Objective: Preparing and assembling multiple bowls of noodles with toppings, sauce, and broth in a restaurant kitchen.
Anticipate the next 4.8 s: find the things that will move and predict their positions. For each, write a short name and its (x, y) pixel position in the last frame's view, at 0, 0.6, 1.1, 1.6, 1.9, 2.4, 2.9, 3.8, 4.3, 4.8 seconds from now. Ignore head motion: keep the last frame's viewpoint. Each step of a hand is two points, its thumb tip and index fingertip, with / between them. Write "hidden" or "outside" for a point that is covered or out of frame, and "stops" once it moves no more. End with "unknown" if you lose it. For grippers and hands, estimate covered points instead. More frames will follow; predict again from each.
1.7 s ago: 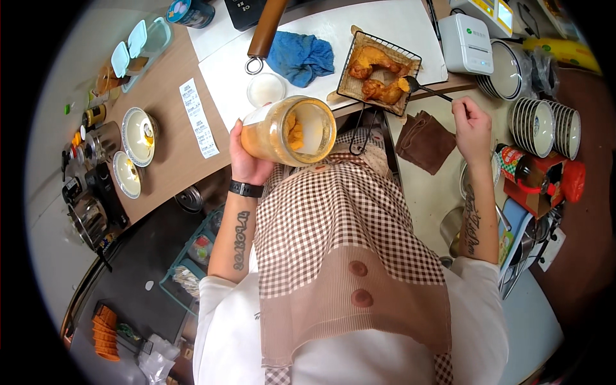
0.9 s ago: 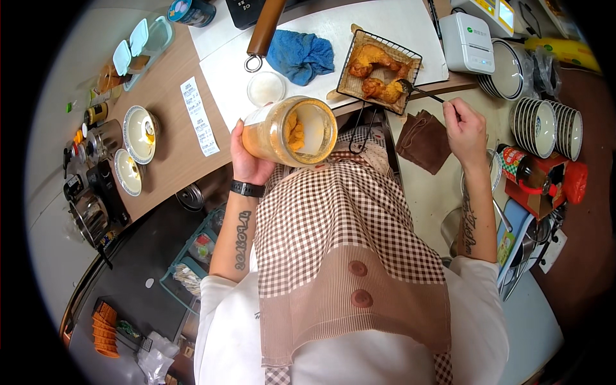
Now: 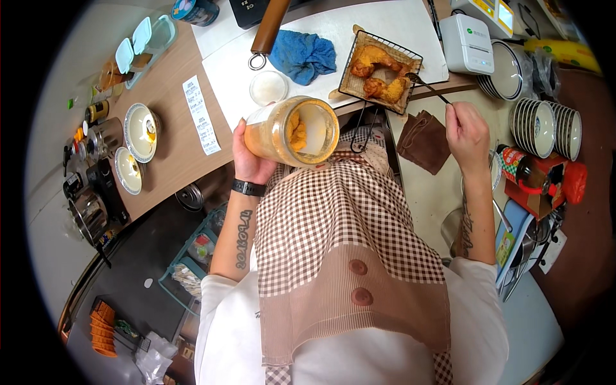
clear jar of orange powder: hidden (296, 130) (251, 156) (246, 145) (266, 157) (467, 139) (507, 117) hidden hidden hidden
small black spoon: (427, 87) (316, 131) (252, 164) (263, 146) (262, 163) (462, 143) hidden hidden hidden hidden
round translucent jar lid: (269, 89) (269, 89) (269, 89) (259, 131) (296, 164) (495, 154) (520, 119) hidden hidden hidden
wire basket with fried chicken legs: (380, 72) (380, 72) (380, 72) (380, 72) (380, 72) (380, 72) (380, 80) (287, 338) (306, 363) (261, 359)
right hand: (449, 109)/(454, 113) (440, 142)/(444, 151) (327, 109)/(323, 88) (264, 154)/(241, 106) (300, 189)/(262, 160) (474, 162)/(492, 129) (512, 121)/(535, 113) (329, 246)/(328, 236) (269, 281)/(269, 278) (251, 328)/(249, 324)

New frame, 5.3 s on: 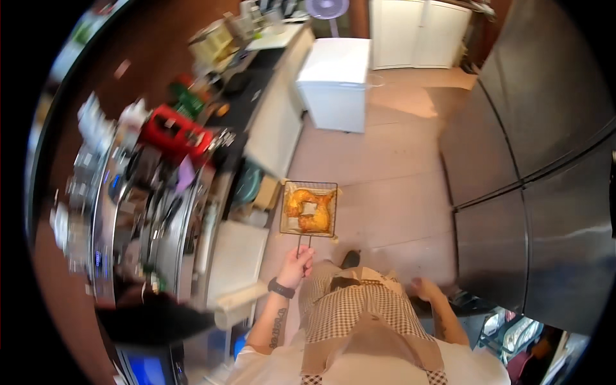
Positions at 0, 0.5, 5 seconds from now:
wire basket with fried chicken legs: (309, 209) (400, 59) hidden
left hand: (311, 249)/(312, 253) (392, 78)/(390, 82) unknown
right hand: (410, 286)/(413, 281) (444, 164)/(447, 165) unknown

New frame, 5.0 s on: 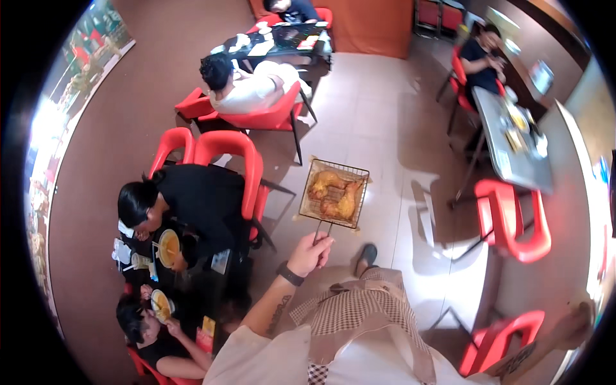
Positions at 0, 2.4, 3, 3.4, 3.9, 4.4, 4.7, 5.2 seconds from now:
wire basket with fried chicken legs: (334, 193) (298, 41) (298, 41) hidden hidden hidden hidden hidden
left hand: (330, 240)/(330, 246) (397, 65)/(398, 63) (401, 129)/(400, 129) (428, 183)/(431, 179) outside outside outside unknown

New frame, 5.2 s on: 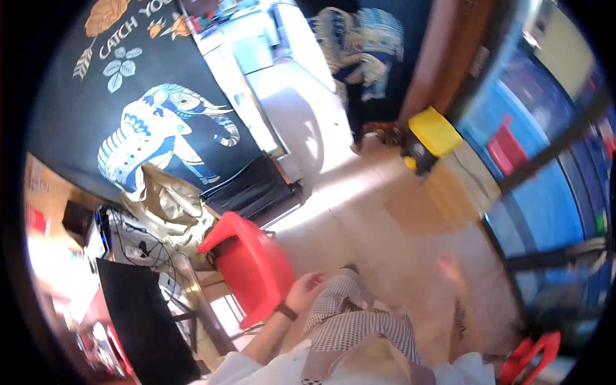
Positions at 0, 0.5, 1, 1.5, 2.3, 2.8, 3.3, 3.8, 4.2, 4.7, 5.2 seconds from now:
dark knotted curtain with elephant print: (364, 53) (373, 3) hidden hidden hidden hidden hidden hidden hidden hidden hidden
left hand: (328, 283)/(329, 274) (329, 66)/(329, 65) (269, 37)/(267, 38) (224, 36)/(225, 38) (166, 84)/(168, 86) (147, 108)/(148, 109) (118, 133)/(119, 135) (103, 147)/(104, 149) (100, 152)/(101, 153) (97, 161)/(99, 162) (99, 159)/(101, 161)
right hand: (445, 265)/(448, 260) (353, 36)/(349, 26) (289, 6)/(287, 5) (286, 47)/(289, 49) (201, 60)/(202, 60) (159, 86)/(160, 86) (116, 119)/(116, 120) (94, 146)/(96, 147) (96, 150)/(95, 152) (104, 135)/(104, 135) (107, 135)/(107, 136)

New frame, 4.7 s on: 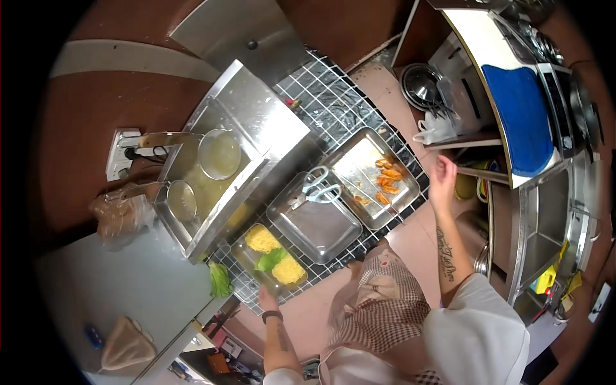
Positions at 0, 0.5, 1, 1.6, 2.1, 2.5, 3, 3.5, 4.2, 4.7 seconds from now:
metal tray of noodles and lettuce: (269, 260) (272, 263) (275, 324) (245, 383) (228, 384) (200, 381) (193, 372) stops
metal tray with chicken pieces and tongs: (372, 178) (379, 175) (362, 250) (218, 349) (184, 352) (171, 343) (169, 346) stops
large white bowl with blue patterned rim: hidden hidden hidden outside outside outside outside outside (181, 383) (177, 378)
left hand: (261, 286)/(265, 283) (276, 291)/(276, 287) (288, 337)/(286, 331) outside/(267, 384) outside (212, 384)/(214, 383) (206, 379)/(208, 377) outside (191, 381)/(192, 380) (185, 376)/(186, 376)
right hand: (427, 166)/(433, 156) (423, 186)/(419, 182) (432, 249)/(433, 250) (214, 349)/(216, 350) (178, 350)/(180, 351) (167, 343)/(169, 342) (164, 349)/(164, 346) (161, 355)/(160, 351) (158, 364)/(159, 364) (151, 357)/(153, 357)

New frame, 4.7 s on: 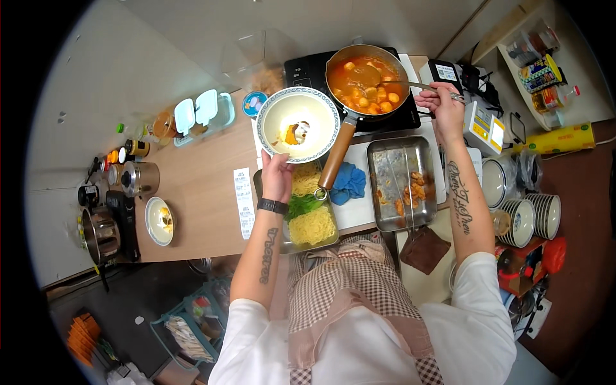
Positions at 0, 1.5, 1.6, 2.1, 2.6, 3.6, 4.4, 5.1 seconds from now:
metal ladle: (404, 83) (404, 85) (403, 85) (399, 83) (355, 100) (386, 87) (405, 91) (375, 87)
right hand: (441, 85)/(429, 85) (429, 102)/(420, 96) (429, 96)/(420, 93) (446, 83)/(435, 83) (401, 113)/(389, 107) (441, 81)/(428, 82) (432, 102)/(424, 98) (427, 84)/(416, 83)

